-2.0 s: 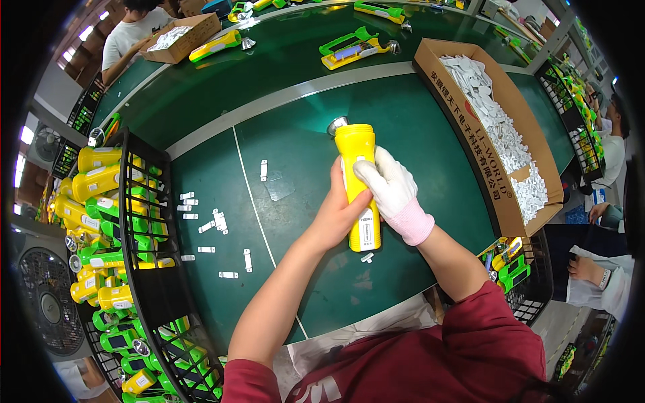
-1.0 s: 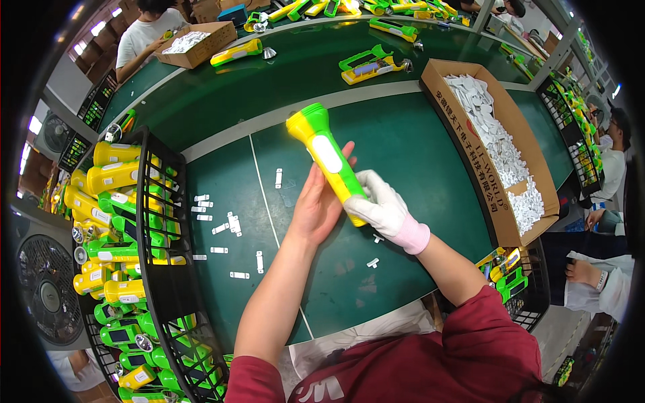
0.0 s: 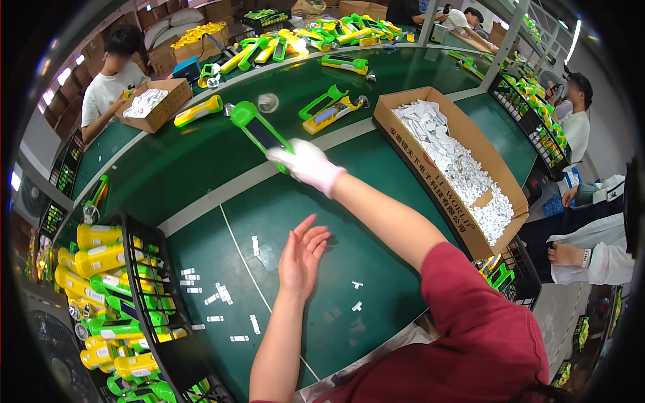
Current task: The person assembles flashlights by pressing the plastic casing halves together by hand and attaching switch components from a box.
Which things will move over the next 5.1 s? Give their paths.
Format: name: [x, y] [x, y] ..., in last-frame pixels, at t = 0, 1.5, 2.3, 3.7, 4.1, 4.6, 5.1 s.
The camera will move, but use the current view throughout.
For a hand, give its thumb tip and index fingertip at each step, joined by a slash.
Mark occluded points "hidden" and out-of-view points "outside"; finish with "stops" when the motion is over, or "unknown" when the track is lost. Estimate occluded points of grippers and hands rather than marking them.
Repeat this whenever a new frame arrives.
yellow and green flashlight: [346, 64] [348, 65] [330, 73] [319, 235] [353, 253] [349, 253] [335, 244]
left hand: [287, 231]/[312, 219] [320, 253]/[331, 252] [322, 245]/[332, 240] [323, 242]/[339, 235] [348, 267]/[359, 260] [345, 257]/[354, 257] [340, 246]/[348, 236]
right hand: [268, 157]/[283, 167] [360, 63]/[362, 65] [350, 56]/[348, 58] [324, 215]/[330, 212] [365, 187]/[344, 181] [367, 181]/[350, 199] [329, 233]/[343, 200]

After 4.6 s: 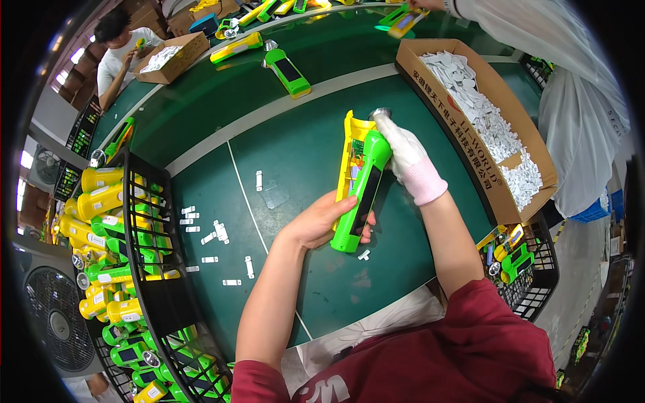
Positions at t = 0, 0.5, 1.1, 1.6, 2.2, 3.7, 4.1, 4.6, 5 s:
yellow and green flashlight: [358, 183] [344, 171] [352, 166] [357, 166] [357, 168] [357, 183] [340, 180] [316, 154] [313, 157]
left hand: [355, 196]/[367, 200] [351, 183]/[362, 175] [347, 178]/[366, 176] [360, 187]/[366, 176] [368, 195]/[368, 176] [337, 228]/[380, 214] [291, 208]/[363, 211] [327, 178]/[348, 168] [328, 173]/[343, 159]
right hand: [385, 115]/[366, 135] [339, 167]/[359, 136] [347, 157]/[374, 114] [355, 147]/[388, 116] [349, 160]/[379, 112] [377, 136]/[375, 106] [393, 121]/[380, 115] [340, 180]/[343, 146] [342, 186]/[334, 142]

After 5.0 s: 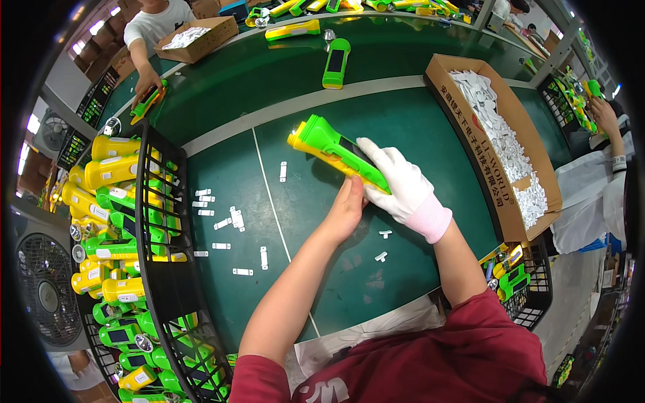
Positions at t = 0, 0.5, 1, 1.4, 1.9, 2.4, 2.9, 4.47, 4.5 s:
yellow and green flashlight: [341, 155] [347, 159] [342, 159] [344, 160] [341, 160] [339, 160] [340, 164] [340, 194] [341, 197]
left hand: [354, 173]/[367, 161] [347, 168]/[332, 144] [345, 168]/[329, 143] [341, 165]/[332, 145] [340, 162]/[330, 143] [339, 164]/[328, 141] [340, 166]/[329, 139] [313, 152]/[355, 158] [315, 154]/[358, 161]
right hand: [367, 187]/[365, 143] [377, 188]/[368, 142] [367, 181]/[362, 142] [366, 183]/[359, 146] [364, 184]/[357, 145] [360, 187]/[351, 148] [360, 186]/[352, 147] [374, 172]/[373, 160] [377, 170]/[380, 156]

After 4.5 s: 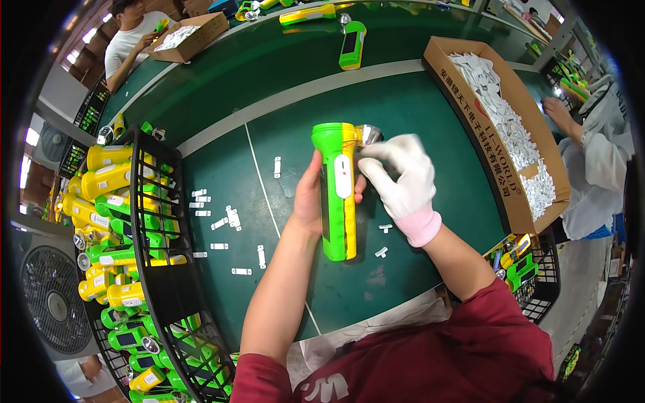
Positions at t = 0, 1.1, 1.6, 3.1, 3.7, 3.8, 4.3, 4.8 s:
yellow and green flashlight: [339, 191] [363, 211] [361, 212] [356, 203] [348, 170] [347, 169] [339, 170] [338, 170]
left hand: [310, 147]/[355, 152] [380, 186]/[357, 143] [383, 196]/[362, 144] [373, 179]/[347, 137] [337, 158]/[306, 123] [341, 158]/[305, 126] [328, 152]/[331, 133] [331, 151]/[326, 133]
right hand: [376, 162]/[378, 147] [393, 152]/[396, 149] [380, 157]/[387, 153] [377, 93]/[372, 91] [349, 198]/[371, 148] [350, 203]/[370, 148] [352, 203]/[356, 157] [360, 184]/[360, 149]

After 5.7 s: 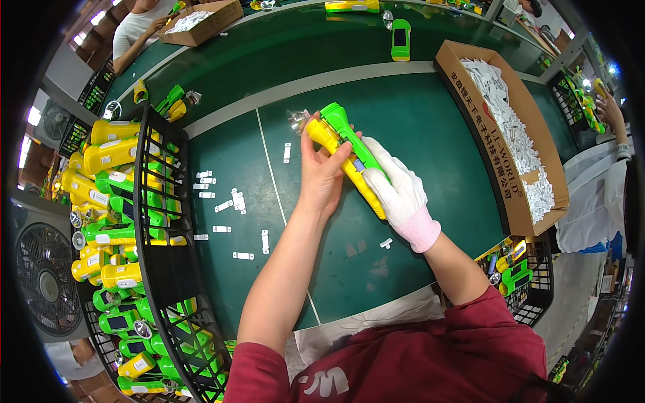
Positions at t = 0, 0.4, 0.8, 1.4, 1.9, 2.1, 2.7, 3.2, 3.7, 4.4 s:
yellow and green flashlight: [350, 159] [350, 160] [348, 161] [346, 163] [349, 159] [359, 159] [350, 168] [347, 169] [355, 165] [368, 174]
white oval switch cover: hidden hidden hidden hidden hidden hidden hidden hidden [396, 138] [384, 160]
left hand: [348, 144]/[326, 118] [351, 145]/[327, 118] [346, 142]/[324, 118] [344, 142]/[323, 117] [337, 140]/[327, 113] [357, 145]/[349, 119] [349, 147]/[348, 121] [346, 148]/[349, 124] [350, 145]/[362, 138] [384, 186]/[376, 146]
right hand: [372, 174]/[369, 145] [372, 177]/[372, 146] [367, 183]/[363, 148] [367, 183]/[364, 147] [359, 199]/[366, 145] [362, 189]/[369, 153] [499, 112]/[500, 108] [515, 104]/[514, 97] [416, 136]/[407, 133] [392, 152]/[383, 144]

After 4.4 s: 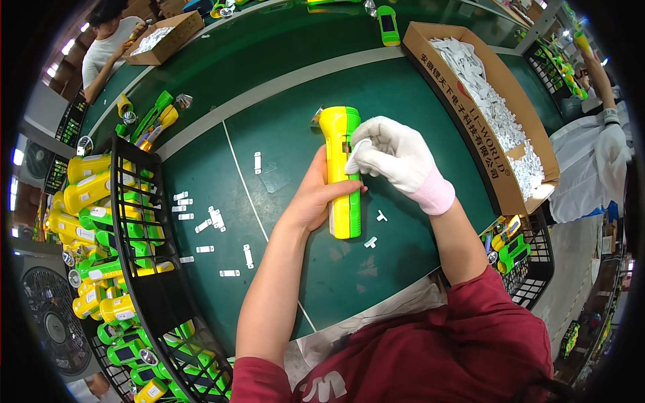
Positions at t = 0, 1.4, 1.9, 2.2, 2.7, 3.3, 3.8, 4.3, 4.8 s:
yellow and green flashlight: [343, 173] [348, 191] [345, 188] [332, 186] [337, 190] [353, 201] [324, 164] [315, 159] [300, 148]
white oval switch cover: [356, 158] [353, 180] [348, 175] [323, 171] [326, 169] [344, 188] [326, 141] [317, 135] hidden
left hand: [361, 184]/[349, 143] [360, 174]/[366, 166] [353, 169]/[361, 158] [318, 161]/[359, 165] [321, 150]/[372, 168] [345, 169]/[379, 193] [304, 139]/[341, 146] [301, 146]/[323, 138] [304, 144]/[302, 131]
right hand: [363, 148]/[353, 141] [367, 142]/[361, 137] [364, 142]/[362, 132] [365, 133]/[352, 156] [375, 121]/[374, 134] [363, 133]/[341, 146] [366, 133]/[366, 148] [383, 232]/[392, 211] [364, 186]/[360, 183]

